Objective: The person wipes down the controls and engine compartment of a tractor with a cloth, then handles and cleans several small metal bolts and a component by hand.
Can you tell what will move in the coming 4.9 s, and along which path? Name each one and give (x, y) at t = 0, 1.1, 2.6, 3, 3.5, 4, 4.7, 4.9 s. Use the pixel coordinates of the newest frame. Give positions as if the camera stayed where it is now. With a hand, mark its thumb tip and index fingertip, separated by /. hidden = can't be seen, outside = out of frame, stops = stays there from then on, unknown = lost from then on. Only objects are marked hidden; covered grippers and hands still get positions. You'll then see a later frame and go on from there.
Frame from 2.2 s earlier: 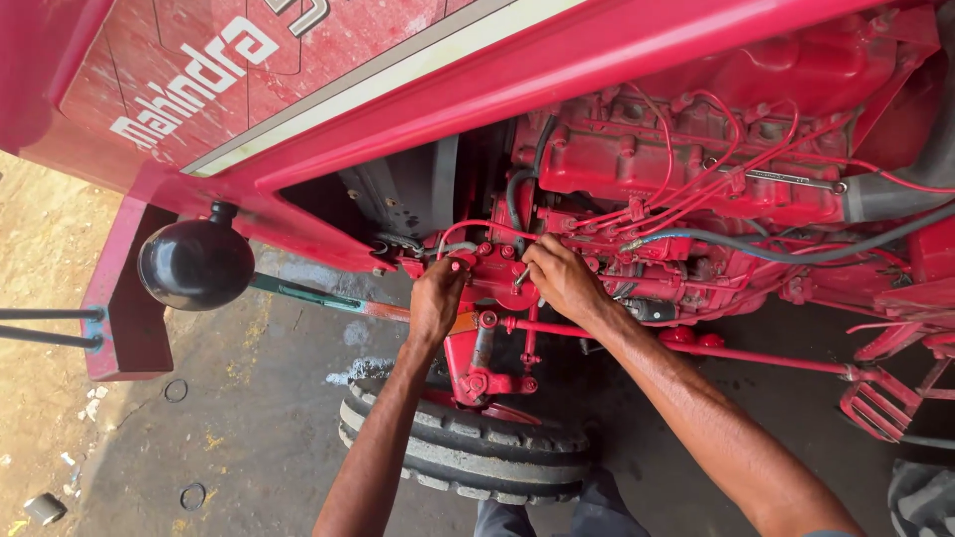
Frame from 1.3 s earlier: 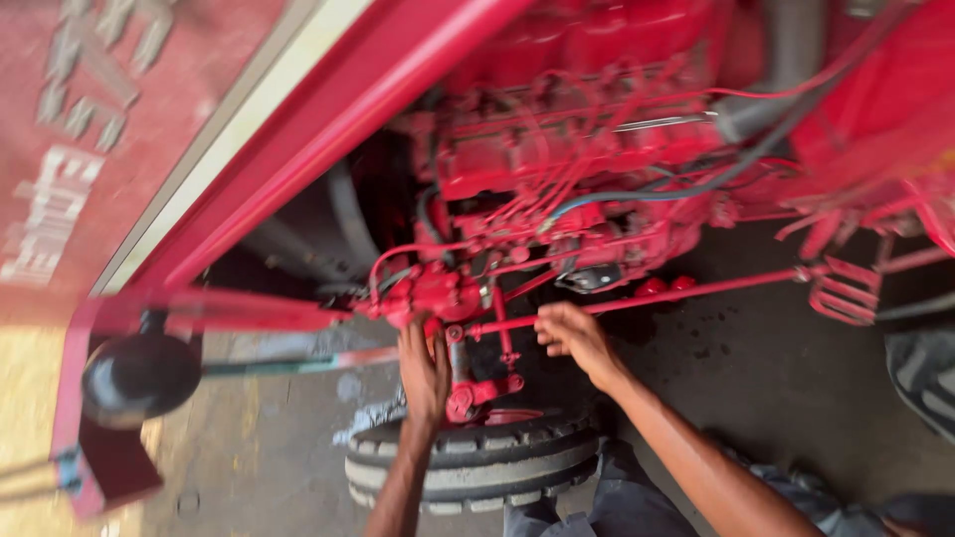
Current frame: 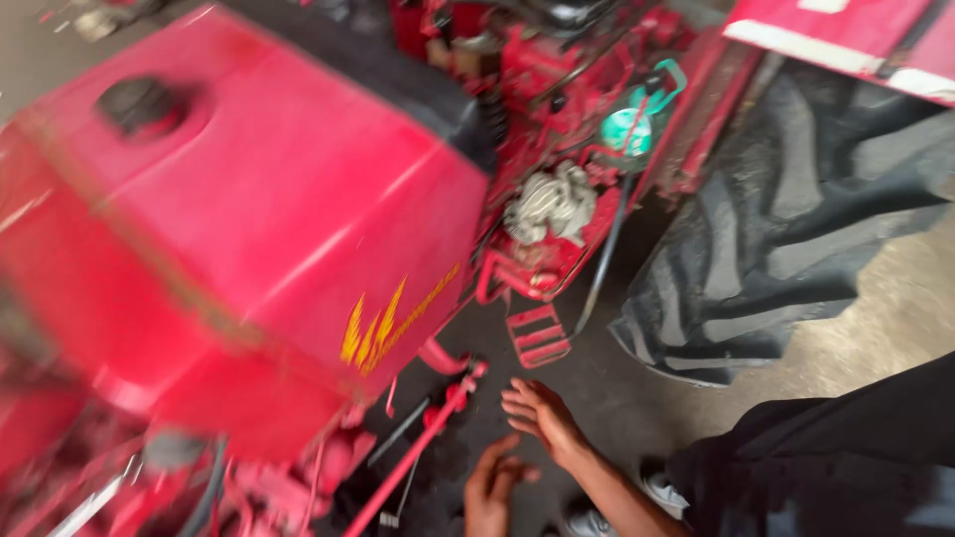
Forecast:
pale striped cloth rag: (549, 204) (549, 204) (595, 275) (680, 261) (644, 331) (639, 291) (679, 327) (666, 314)
small red metal filter bowl: hidden hidden (588, 194) (581, 181) hidden hidden (690, 285) (623, 271)
left hand: (513, 464)/(515, 445) (556, 256)/(537, 244) (602, 170)/(606, 177) (593, 164)/(594, 170) (662, 274)/(639, 271) (691, 301)/(664, 296) (692, 248)/(702, 271) (603, 242)/(628, 245)
right hand: (526, 384)/(515, 380) (552, 190)/(550, 194) (654, 284)/(649, 282) (766, 243)/(716, 241) (665, 269)/(642, 269) (688, 251)/(668, 246) (689, 270)/(672, 253) (680, 269)/(660, 256)

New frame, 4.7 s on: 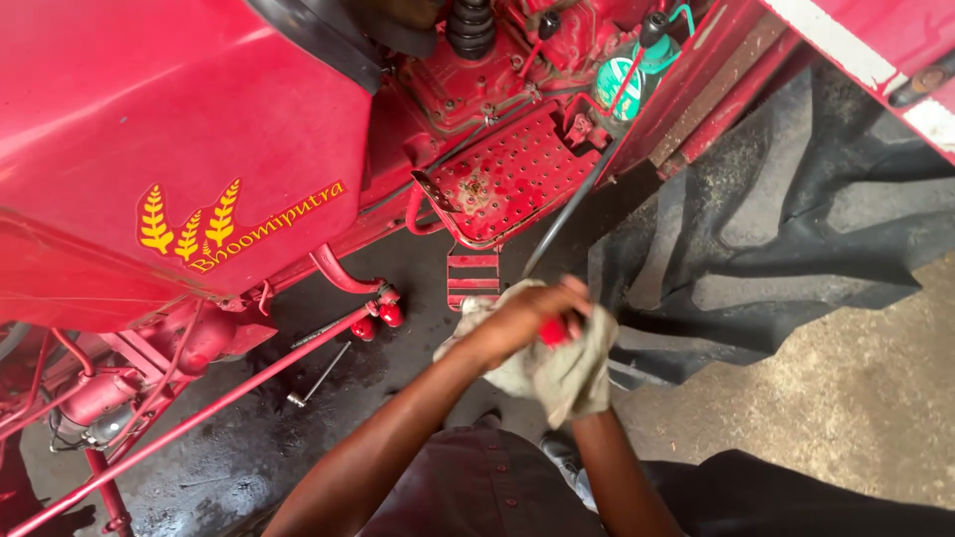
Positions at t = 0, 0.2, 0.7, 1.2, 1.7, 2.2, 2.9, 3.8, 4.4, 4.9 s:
pale striped cloth rag: (560, 362) (553, 344) (556, 332) (568, 332) (549, 307) (495, 297) (419, 344) (327, 469) outside (300, 495)
small red metal filter bowl: (555, 330) (491, 288) (528, 302) (506, 281) (523, 306) hidden hidden (256, 487) (176, 531) hidden
left hand: (570, 290)/(579, 318) (477, 249)/(513, 260) (519, 271)/(543, 268) (503, 282)/(511, 246) (527, 337)/(498, 271) (474, 347)/(533, 324) (371, 382)/(340, 334) (234, 532)/(202, 491) (193, 533)/(178, 506) (182, 485)/(215, 486)
right hand: (564, 313)/(558, 286) (556, 307)/(545, 285) (548, 285)/(539, 273) (543, 289)/(531, 283) (526, 283)/(523, 276) (531, 332)/(526, 312) (405, 333)/(385, 316) (286, 470)/(268, 435) outside/(180, 502) (260, 491)/(270, 456)

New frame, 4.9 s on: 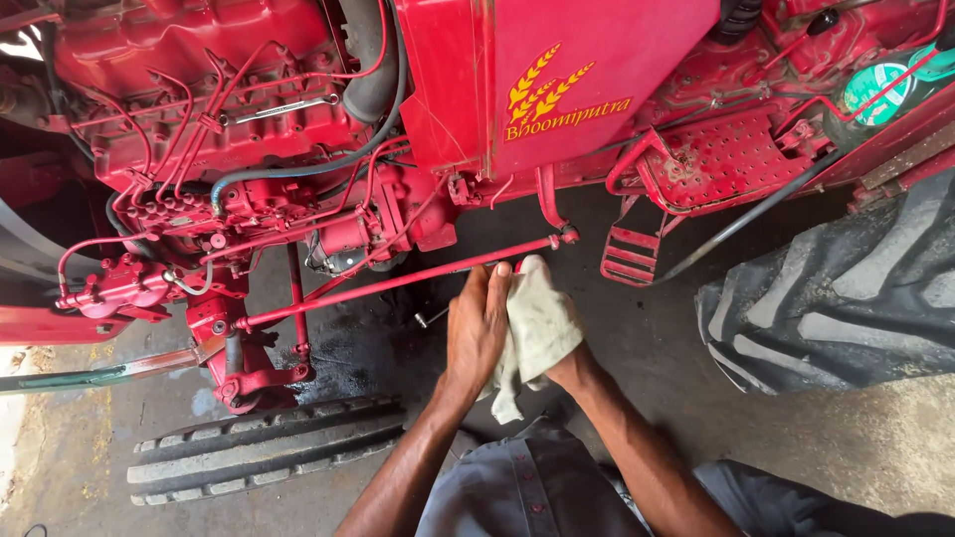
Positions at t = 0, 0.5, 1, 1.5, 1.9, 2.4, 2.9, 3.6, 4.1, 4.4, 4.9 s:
pale striped cloth rag: (537, 328) (536, 320) (553, 293) (556, 321) (555, 346) (550, 335) (552, 330) (573, 305) (530, 340) (533, 358) (528, 355)
small red metal filter bowl: hidden hidden hidden (534, 306) (525, 300) (544, 290) (541, 304) (513, 276) (521, 284) (538, 279) (539, 268)
small brass-coloured filter element: hidden hidden hidden hidden (501, 296) (472, 280) hidden hidden hidden hidden hidden
left hand: (502, 267)/(500, 287) (497, 269)/(508, 288) (518, 296)/(519, 299) (520, 297)/(519, 306) (522, 296)/(514, 290) (450, 276)/(468, 269) (538, 322)/(536, 279) (495, 266)/(514, 274) (508, 270)/(522, 277) (533, 278)/(548, 270) (536, 270)/(548, 259)
right hand: (514, 310)/(528, 286) (517, 296)/(517, 273) (532, 281)/(528, 269) (530, 281)/(532, 283) (541, 283)/(520, 292) (544, 278)/(526, 288) (552, 271)/(534, 278) (565, 279)/(561, 286) (558, 331)/(543, 281) (561, 307)/(541, 283) (553, 303)/(534, 287)

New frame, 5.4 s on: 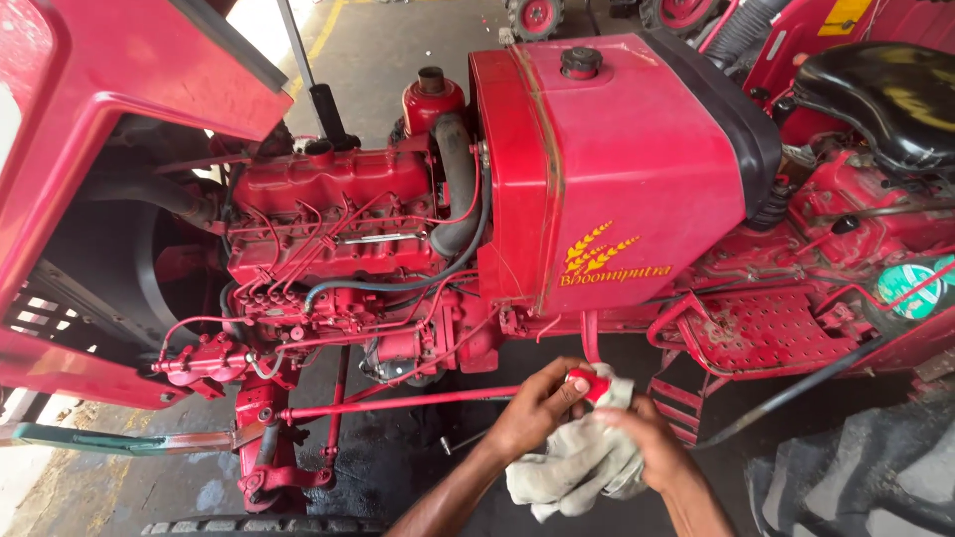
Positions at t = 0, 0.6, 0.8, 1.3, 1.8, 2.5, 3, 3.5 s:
pale striped cloth rag: (577, 459) (586, 468) (580, 455) (610, 430) (658, 427) (795, 464) (783, 437) (746, 412)
small red metal filter bowl: (588, 385) (593, 383) (593, 387) (608, 396) (655, 412) (795, 390) (705, 387) (711, 388)
left hand: (586, 382)/(596, 376) (589, 384)/(602, 373) (588, 384)/(602, 378) (621, 415)/(625, 386) (682, 432)/(685, 405) (778, 410)/(791, 376) (679, 369)/(710, 378) (704, 374)/(714, 385)
right hand: (604, 412)/(586, 398) (618, 411)/(596, 400) (606, 418)/(585, 400) (630, 414)/(613, 398) (653, 407)/(638, 392) (813, 412)/(768, 413) (824, 382)/(782, 371) (765, 425)/(744, 399)

